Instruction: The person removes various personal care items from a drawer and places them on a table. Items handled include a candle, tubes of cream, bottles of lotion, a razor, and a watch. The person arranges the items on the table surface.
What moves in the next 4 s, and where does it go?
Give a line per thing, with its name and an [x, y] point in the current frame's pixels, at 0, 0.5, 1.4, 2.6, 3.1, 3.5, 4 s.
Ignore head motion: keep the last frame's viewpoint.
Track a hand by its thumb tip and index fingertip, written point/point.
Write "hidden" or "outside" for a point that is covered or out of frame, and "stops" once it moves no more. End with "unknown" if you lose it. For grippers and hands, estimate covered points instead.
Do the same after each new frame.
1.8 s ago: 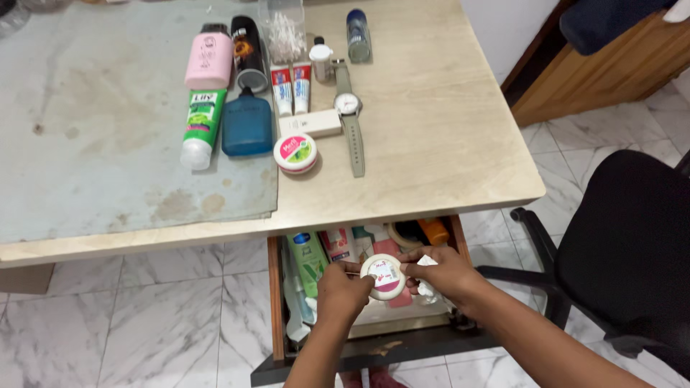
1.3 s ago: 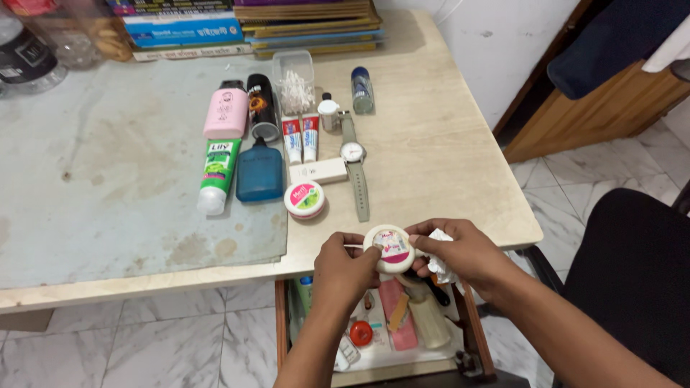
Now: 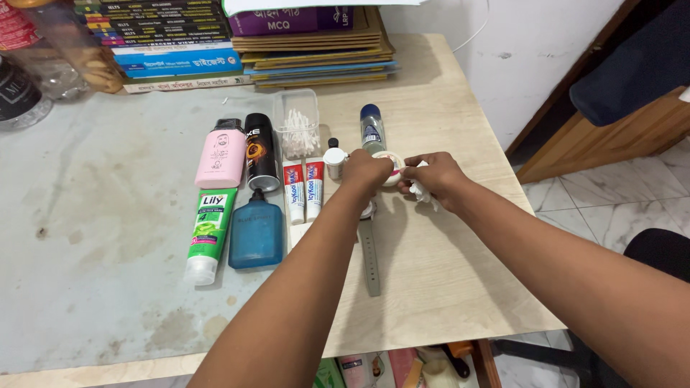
orange Lotus sunscreen tube: [460, 349] [460, 349] [460, 349] [458, 335] [456, 329] [454, 342] [441, 363]
crumpled white tissue: [420, 184] [424, 189] [449, 306] [474, 347] [474, 343] [481, 343] [480, 387]
left hand: [388, 163]/[377, 167] [391, 171]/[382, 171] [411, 291]/[405, 287] [446, 339]/[447, 340] [449, 326]/[449, 323] [441, 337]/[440, 342] [438, 363]/[434, 362]
right hand: [405, 171]/[405, 168] [410, 176]/[412, 170] [417, 288]/[412, 281] [467, 359]/[473, 324] [461, 345]/[469, 324] [470, 351]/[470, 329] [460, 364]/[459, 355]

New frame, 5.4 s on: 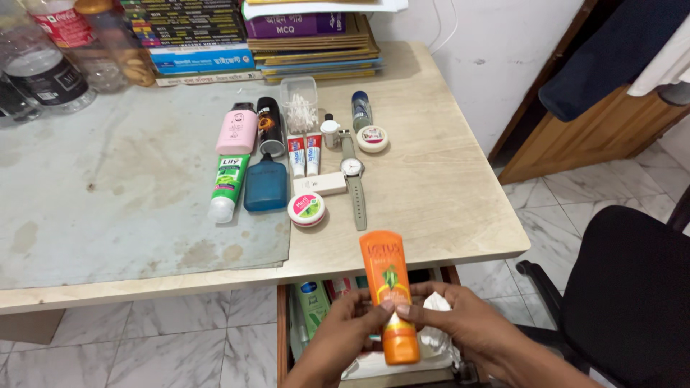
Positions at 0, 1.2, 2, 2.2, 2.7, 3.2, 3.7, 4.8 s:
orange Lotus sunscreen tube: [389, 294] [402, 118] stops
crumpled white tissue: [434, 320] [432, 137] [429, 136] [429, 138] [428, 140] [427, 139] [429, 193] [372, 304]
left hand: [386, 302]/[386, 299] [403, 137]/[392, 123] [411, 125]/[393, 122] [412, 126]/[394, 123] [416, 123]/[396, 122] [420, 129]/[399, 125] [401, 199]/[388, 191] [320, 316]/[307, 305]
right hand: [400, 305]/[403, 303] [411, 123]/[414, 127] [410, 121]/[414, 124] [410, 124]/[414, 126] [415, 122]/[414, 126] [412, 124]/[413, 125] [410, 187]/[406, 184] [351, 305]/[350, 297]

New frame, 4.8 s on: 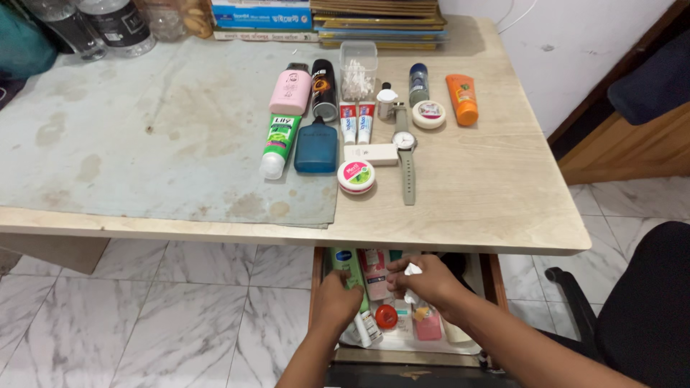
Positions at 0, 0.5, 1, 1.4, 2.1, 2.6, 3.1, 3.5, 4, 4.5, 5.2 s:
green Vaseline lotion bottle: [347, 272] [352, 280] [353, 278] [355, 278] [364, 282] [386, 293] [403, 323] [435, 317] [485, 231] [499, 153] [491, 111]
crumpled white tissue: [413, 282] [381, 291] [379, 296] [382, 297] [389, 287] [418, 301] [448, 344] [491, 348] [543, 260] [545, 169] [531, 120]
left hand: [357, 287]/[345, 274] [359, 283]/[337, 273] [359, 287]/[343, 281] [358, 287]/[354, 285] [366, 283]/[361, 280] [378, 293]/[376, 289] [394, 334]/[382, 317] [430, 334]/[411, 310] [488, 240]/[465, 226] [506, 152]/[488, 153] [505, 99]/[492, 104]
right hand: [393, 280]/[390, 272] [368, 288]/[367, 272] [362, 292]/[366, 272] [367, 294]/[366, 274] [379, 289]/[375, 272] [405, 302]/[397, 287] [425, 334]/[422, 319] [462, 331]/[458, 319] [515, 238]/[503, 233] [530, 159]/[519, 155] [519, 107]/[512, 106]

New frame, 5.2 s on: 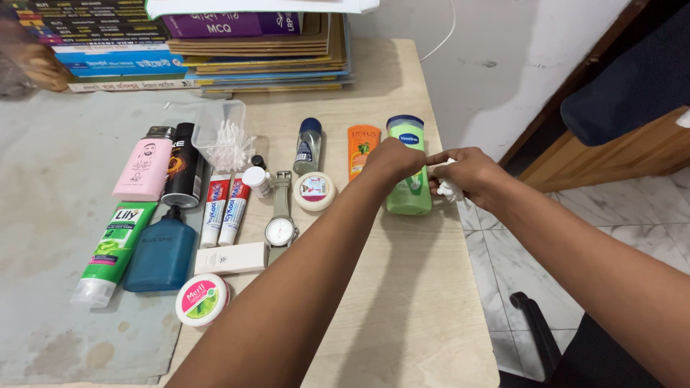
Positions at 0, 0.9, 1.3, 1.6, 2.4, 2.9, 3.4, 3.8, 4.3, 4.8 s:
crumpled white tissue: [448, 185] [447, 187] [460, 187] [451, 216] outside outside outside outside stops
left hand: [416, 160]/[406, 161] [427, 169]/[407, 172] [414, 174]/[397, 175] [403, 208]/[381, 210] outside outside outside outside outside outside
right hand: [432, 171]/[427, 166] [427, 172]/[425, 170] [441, 172]/[436, 165] [421, 198]/[415, 189] outside outside outside outside outside outside

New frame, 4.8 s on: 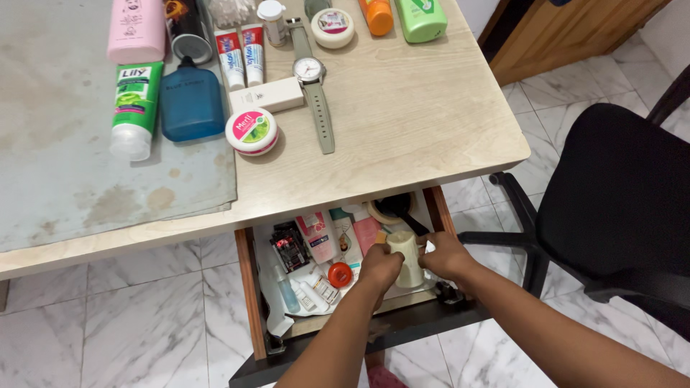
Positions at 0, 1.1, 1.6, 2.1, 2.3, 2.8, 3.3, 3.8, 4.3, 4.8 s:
cream pillar candle: [405, 258] [387, 273] [395, 269] [391, 252] [376, 240] [283, 189] [213, 171] [192, 147] [192, 145] [179, 142]
crumpled white tissue: [429, 249] [434, 261] [452, 262] [457, 245] [441, 230] [337, 179] [239, 131] [231, 135] [235, 141] [276, 165]
left hand: [399, 257]/[389, 248] [384, 282]/[360, 259] [395, 274]/[364, 249] [390, 262]/[354, 233] [375, 244]/[339, 218] [263, 188]/[238, 168] [190, 170]/[142, 163] [170, 163]/[119, 114] [178, 169]/[114, 115] [201, 202]/[174, 189]
right hand: [421, 261]/[416, 248] [416, 272]/[408, 252] [434, 272]/[416, 245] [435, 259]/[413, 228] [418, 242]/[398, 214] [311, 190]/[299, 163] [229, 153]/[212, 137] [204, 144]/[203, 131] [205, 151]/[208, 132] [249, 180]/[249, 162]

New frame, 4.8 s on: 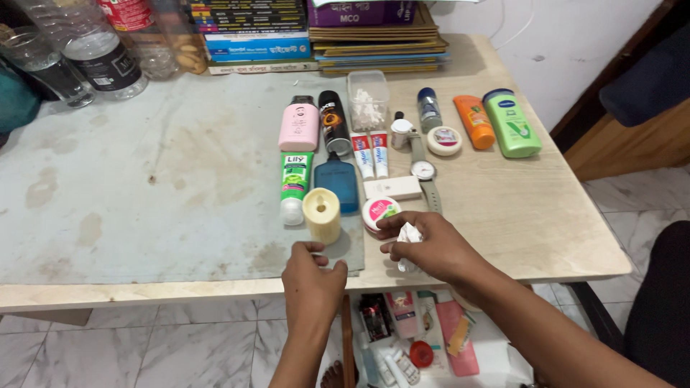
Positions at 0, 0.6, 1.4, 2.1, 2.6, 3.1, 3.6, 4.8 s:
adhesive bandage strips: [459, 334] [459, 334] [459, 334] [459, 334] [459, 334] [470, 326] [471, 324] [494, 346]
crumpled white tissue: [409, 244] [500, 313] [516, 363] [497, 363] [493, 355] [491, 349] [484, 346] [515, 370]
left hand: [341, 265]/[319, 251] [436, 330]/[425, 324] [457, 366]/[448, 356] [454, 360]/[435, 342] [462, 352]/[444, 329] [468, 349]/[452, 325] [470, 346]/[460, 326] [484, 348]/[475, 348]
right hand: [389, 253]/[383, 237] [483, 328]/[467, 303] [508, 380]/[491, 356] [488, 365]/[482, 338] [482, 345]/[482, 328] [483, 342]/[477, 323] [466, 336]/[470, 328] [495, 337]/[489, 339]

